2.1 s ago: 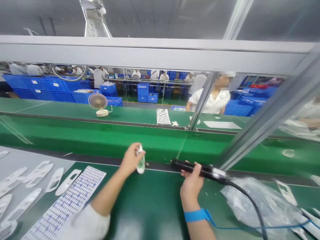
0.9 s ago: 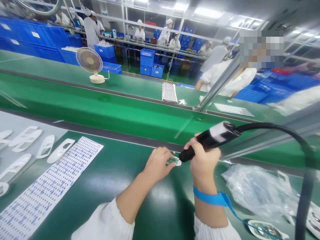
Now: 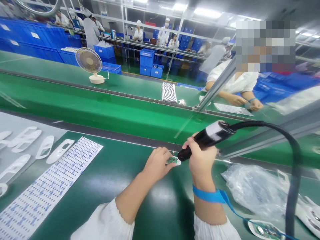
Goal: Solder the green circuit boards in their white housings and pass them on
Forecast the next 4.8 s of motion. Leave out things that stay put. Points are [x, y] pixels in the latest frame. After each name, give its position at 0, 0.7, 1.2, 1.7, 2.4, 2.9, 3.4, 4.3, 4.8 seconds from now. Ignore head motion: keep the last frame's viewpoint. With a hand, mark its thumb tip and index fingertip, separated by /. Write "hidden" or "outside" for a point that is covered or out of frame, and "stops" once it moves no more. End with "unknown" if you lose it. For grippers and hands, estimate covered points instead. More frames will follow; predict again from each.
black corded electric screwdriver: [205, 139] [206, 141] [206, 142] [217, 143] [186, 147] [189, 147] [192, 148] [191, 145] [207, 137]
white housing with green circuit board: [172, 161] [172, 161] [172, 161] [169, 158] [159, 156] [162, 159] [163, 159] [168, 178] [167, 179]
left hand: [175, 164]/[171, 160] [175, 163]/[172, 160] [174, 163]/[172, 159] [171, 160]/[169, 156] [147, 152]/[149, 152] [151, 155]/[150, 158] [151, 158]/[153, 159] [175, 189]/[172, 176] [171, 190]/[172, 176]
right hand: [188, 137]/[191, 140] [185, 142]/[190, 137] [184, 144]/[189, 144] [209, 137]/[204, 137] [183, 137]/[173, 143] [190, 139]/[177, 142] [196, 141]/[181, 145] [199, 140]/[183, 143] [214, 129]/[196, 139]

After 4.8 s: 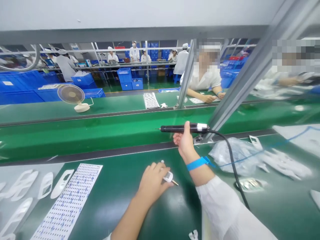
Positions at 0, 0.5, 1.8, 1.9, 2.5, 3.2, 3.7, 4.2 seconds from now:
black corded electric screwdriver: [185, 129] [204, 171] stops
white housing with green circuit board: [167, 175] [162, 168] [166, 149] [166, 149] [160, 160] [156, 165] [158, 161] [157, 161]
small white plastic tip cap: [193, 235] [193, 235] hidden hidden [137, 153] [146, 160] [150, 159] [149, 158]
left hand: [173, 184]/[171, 171] [167, 170]/[165, 162] outside unknown
right hand: [188, 121]/[178, 133] [205, 160]/[196, 165] [163, 149]/[163, 142] [162, 149]/[163, 143] [156, 158]/[156, 155] [150, 165]/[153, 160] [151, 162]/[153, 159] [154, 161]/[154, 159]

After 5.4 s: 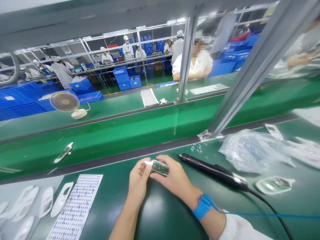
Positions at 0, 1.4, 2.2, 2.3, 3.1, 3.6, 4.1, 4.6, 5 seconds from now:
black corded electric screwdriver: [214, 171] [214, 171] [214, 171] [214, 171] [243, 166] [283, 159] [232, 122] [222, 121] [212, 124]
white housing with green circuit board: [159, 167] [156, 167] [152, 166] [153, 163] [180, 122] stops
white housing with green circuit board: [64, 153] [64, 153] [64, 153] [64, 153] [64, 153] [64, 153] [118, 138] [157, 152] [167, 158]
right hand: [153, 172]/[155, 161] [155, 168]/[152, 164] [159, 163]/[154, 156] [161, 163]/[158, 150] unknown

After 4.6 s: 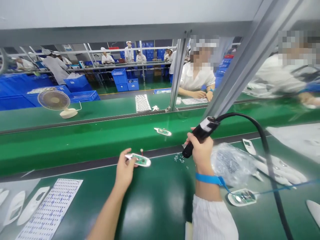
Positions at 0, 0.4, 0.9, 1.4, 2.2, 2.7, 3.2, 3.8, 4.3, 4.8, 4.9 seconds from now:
black corded electric screwdriver: [201, 135] [188, 138] [184, 137] [163, 143] [155, 145] [153, 145] [150, 146] [149, 146] [148, 147] [150, 145] [157, 144]
white housing with green circuit board: [139, 160] [149, 167] [144, 168] [144, 170] [144, 169] [143, 169] [142, 170] [141, 169] [142, 170] [144, 169] [145, 168]
left hand: [134, 154]/[130, 148] [144, 165]/[143, 163] [145, 166]/[145, 164] [157, 173]/[157, 169] [157, 172]/[158, 173] [156, 171]/[155, 166] [154, 171]/[152, 167] stops
right hand: [188, 133]/[191, 130] [179, 135]/[183, 133] [179, 134]/[184, 131] [169, 140]/[168, 135] [158, 144]/[159, 138] [154, 149]/[158, 143] [150, 149]/[154, 144] [149, 149]/[153, 145] [145, 151]/[151, 148] [147, 152]/[151, 146] [157, 146]/[159, 139]

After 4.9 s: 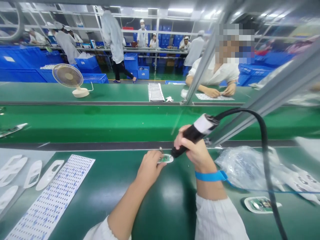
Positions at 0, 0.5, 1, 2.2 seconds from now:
black corded electric screwdriver: [194, 135] [204, 139] [211, 139] [204, 138]
white housing with green circuit board: [165, 159] [146, 117] [156, 118] [156, 118]
left hand: [164, 163]/[164, 159] [145, 117]/[142, 116] [180, 171]/[181, 164] [175, 166]/[172, 170]
right hand: [181, 138]/[182, 131] [192, 139]/[192, 136] [206, 140]/[200, 135] [200, 134]/[196, 131]

